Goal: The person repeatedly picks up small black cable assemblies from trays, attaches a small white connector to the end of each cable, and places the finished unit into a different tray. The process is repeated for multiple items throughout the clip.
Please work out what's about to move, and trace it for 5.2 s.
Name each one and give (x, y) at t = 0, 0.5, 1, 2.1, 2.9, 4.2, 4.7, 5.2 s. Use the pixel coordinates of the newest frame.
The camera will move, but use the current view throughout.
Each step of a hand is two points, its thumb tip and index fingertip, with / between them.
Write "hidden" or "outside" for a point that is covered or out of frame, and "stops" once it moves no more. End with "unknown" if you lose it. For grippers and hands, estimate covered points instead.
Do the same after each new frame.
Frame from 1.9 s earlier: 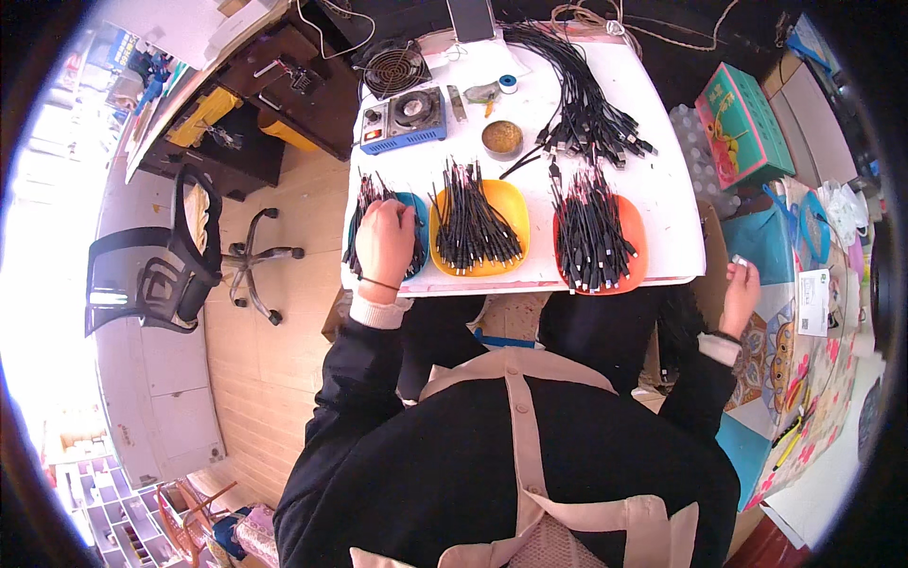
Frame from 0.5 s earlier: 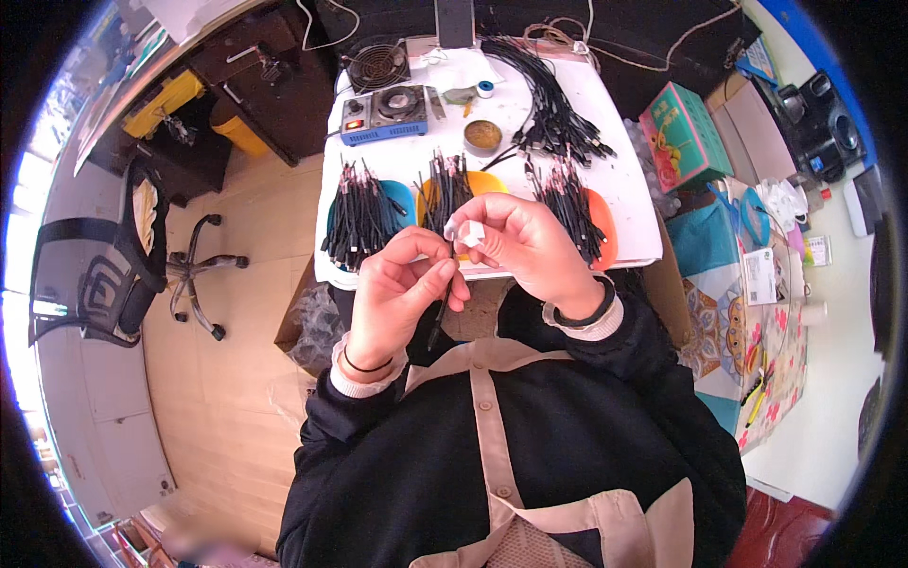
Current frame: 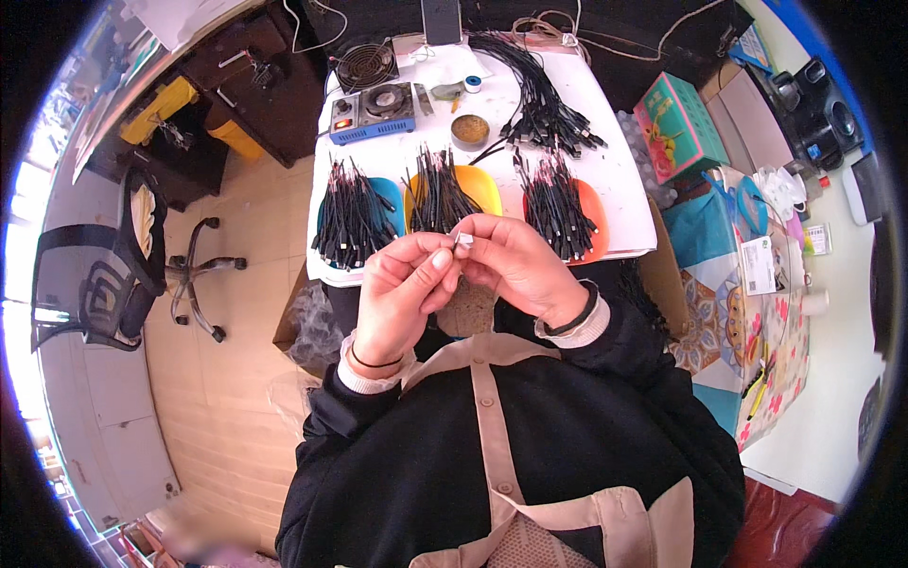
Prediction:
bunch of short black cables: (451, 261) (427, 261) (424, 259) (426, 258) (484, 272) (498, 268) (520, 253) (524, 251)
left hand: (441, 252)/(457, 245) (421, 258)/(432, 256) (423, 262)/(424, 249) (395, 223)/(408, 212) (489, 252)/(498, 250) (498, 253)/(510, 253) (513, 204)/(527, 202) (521, 233)/(529, 224)
right hand: (461, 231)/(447, 238) (454, 239)/(446, 227) (441, 242)/(437, 236) (435, 246)/(438, 247) (515, 235)/(507, 231) (565, 199)/(571, 201) (555, 245)/(556, 245) (550, 228)/(547, 219)

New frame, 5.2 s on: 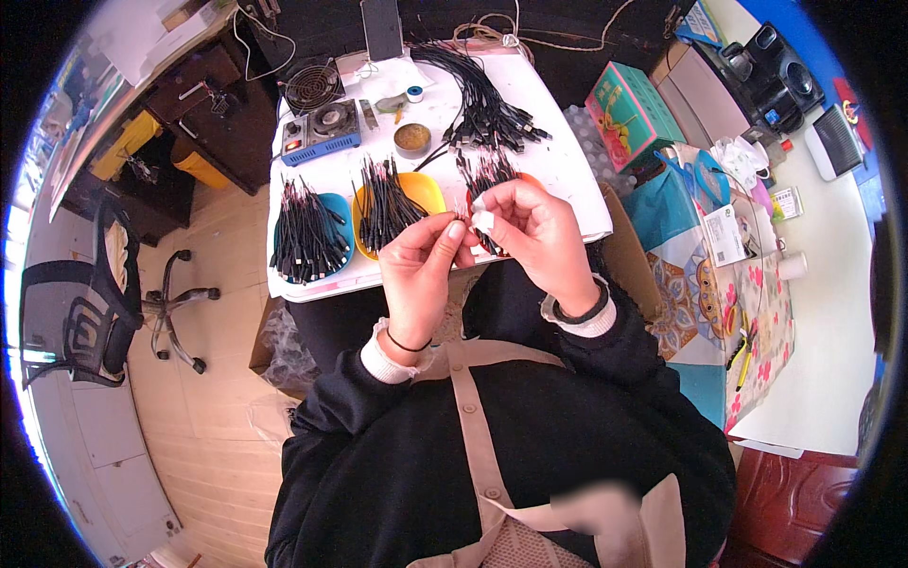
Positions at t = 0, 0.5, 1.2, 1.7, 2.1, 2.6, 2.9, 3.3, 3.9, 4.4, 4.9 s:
bunch of short black cables: (463, 244) (456, 280) (429, 247) (406, 246) (411, 184) (474, 302) (464, 252) (476, 262) (469, 294) (474, 292) (462, 287)
long black USB cable: hidden hidden (469, 87) (494, 88) (434, 250) (470, 259) (470, 246) (482, 256) (474, 308) (470, 318) hidden
left hand: (457, 227)/(466, 218) (454, 237)/(473, 244) (431, 244)/(440, 246) (401, 206)/(417, 205) (419, 144)/(432, 153) (478, 296)/(494, 297) (455, 248)/(460, 236) (470, 250)/(484, 250) (478, 263)/(491, 271) (486, 276)/(500, 273) (477, 270)/(488, 272)
right hand: (485, 219)/(482, 210) (474, 219)/(465, 216) (474, 115)/(485, 114) (482, 75)/(483, 84) (447, 311)/(455, 302) (487, 224)/(478, 220) (490, 238)/(491, 231) (513, 247)/(504, 229) (509, 241)/(492, 231) (493, 252)/(483, 245) (482, 255)/(500, 259)

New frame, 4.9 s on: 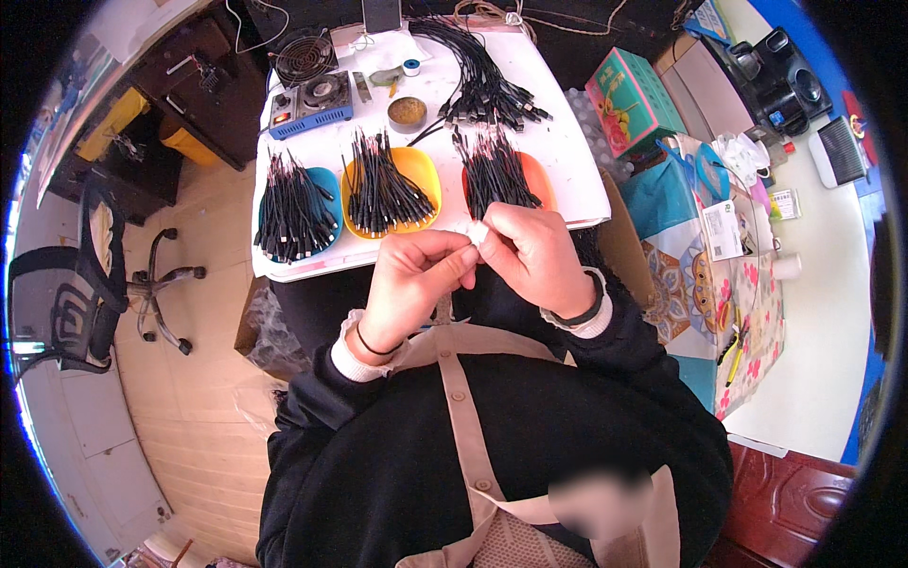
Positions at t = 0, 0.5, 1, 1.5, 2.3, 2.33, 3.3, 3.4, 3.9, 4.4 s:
bunch of short black cables: (457, 270) (457, 283) (472, 266) (462, 275) (466, 286) (465, 286) (435, 319) (439, 318) (455, 312) (465, 317)
left hand: (473, 253)/(484, 255) (465, 277)/(476, 287) (465, 288)/(473, 271) (470, 280)/(478, 272) (463, 297)/(466, 291) (461, 298)/(465, 293) (431, 308)/(444, 300) (434, 309)/(447, 303) (453, 319)/(463, 310) (462, 315)/(469, 307)
right hand: (479, 237)/(498, 241) (512, 279)/(498, 245) (494, 267)/(494, 268) (502, 270)/(503, 257) (486, 294)/(490, 278) (485, 297)/(489, 281) (494, 303)/(482, 272) (477, 309)/(468, 285) (486, 309)/(483, 292) (490, 311)/(486, 305)

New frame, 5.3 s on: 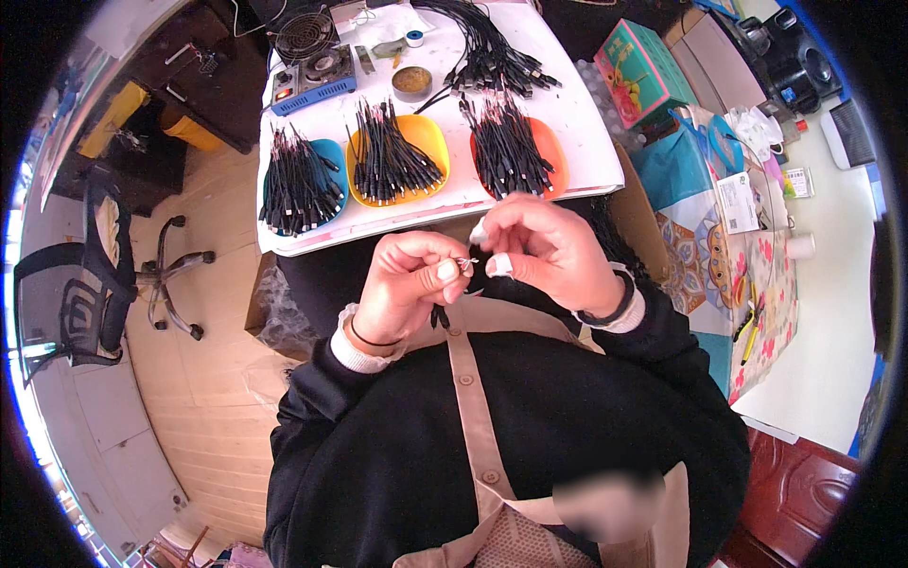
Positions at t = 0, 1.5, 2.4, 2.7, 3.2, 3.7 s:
bunch of short black cables: (448, 278) (391, 92) (365, 98) (311, 73) (304, 80) (309, 69)
long black USB cable: hidden (363, 165) (345, 206) (336, 217) (334, 230) (341, 219)
left hand: (454, 266)/(467, 259) (404, 80)/(407, 77) (382, 83)/(381, 78) (310, 73)/(309, 69) (303, 77)/(301, 74) (310, 64)/(311, 60)
right hand: (493, 267)/(486, 251) (494, 198)/(484, 193) (497, 209)/(489, 199) (489, 216)/(482, 209) stops

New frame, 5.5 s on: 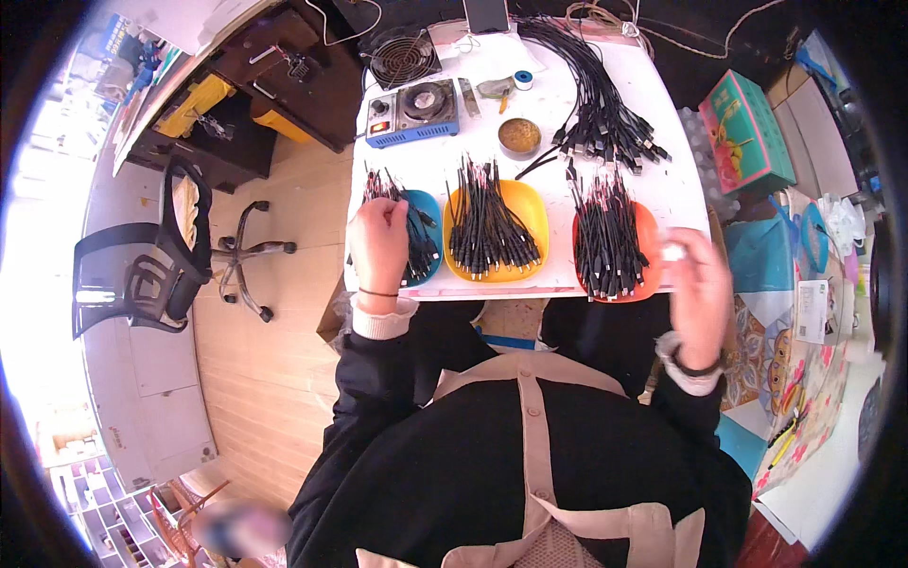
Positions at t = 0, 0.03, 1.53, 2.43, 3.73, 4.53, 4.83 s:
bunch of short black cables: (403, 227) (402, 227) (493, 344) (526, 332) (533, 263) (566, 302) (564, 297)
left hand: (402, 204)/(395, 212) (399, 203)/(393, 210) (487, 311)/(499, 306) (516, 329)/(534, 326) (537, 260)/(549, 259) (570, 270)/(586, 264) (566, 284)/(580, 273)
right hand: (675, 261)/(670, 238) (641, 264)/(633, 239) (525, 312)/(526, 294) (554, 321)/(540, 311) (636, 244)/(643, 241) (592, 307)/(591, 298) (587, 282)/(588, 269)

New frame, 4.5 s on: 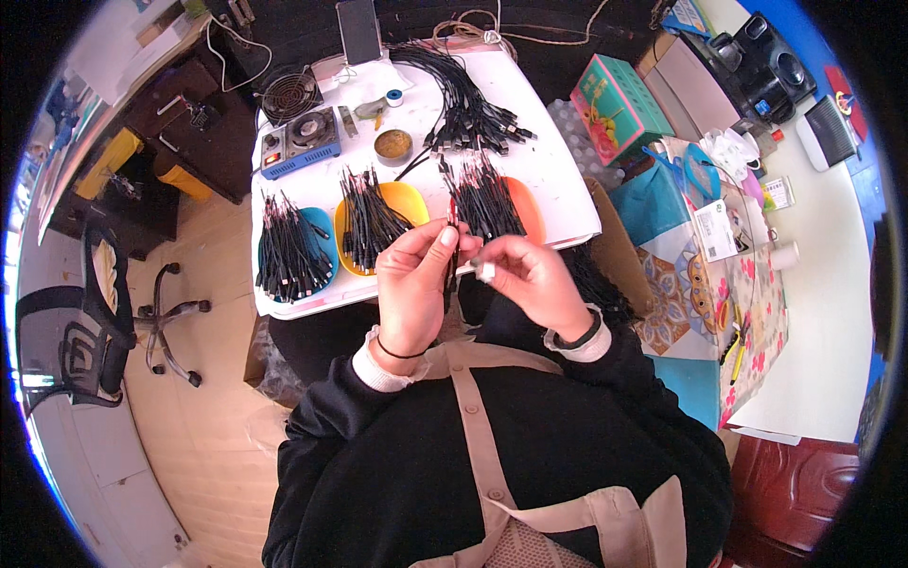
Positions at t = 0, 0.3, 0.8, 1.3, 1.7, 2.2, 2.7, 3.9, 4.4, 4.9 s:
bunch of short black cables: (451, 263) (447, 258) (444, 267) (433, 258) (416, 253) (393, 242) (395, 175) (411, 254) (416, 267) (428, 293)
long black USB cable: hidden hidden hidden hidden (468, 78) (469, 58) (418, 231) (414, 268) (419, 291) (428, 308)
left hand: (447, 233)/(460, 225) (446, 245)/(457, 233) (441, 251)/(455, 249) (430, 253)/(443, 260) (418, 248)/(430, 252) (387, 243)/(403, 247) (383, 126)/(402, 130) (406, 251)/(421, 236) (407, 264)/(423, 258) (426, 289)/(440, 286)
right hand: (480, 268)/(479, 262) (465, 239)/(463, 228) (468, 235)/(460, 231) (465, 207)/(455, 213) (478, 102)/(492, 97) (482, 70)/(491, 80) (435, 292)/(443, 281) (430, 232)/(428, 226) (437, 240)/(424, 234) (438, 259)/(417, 257)

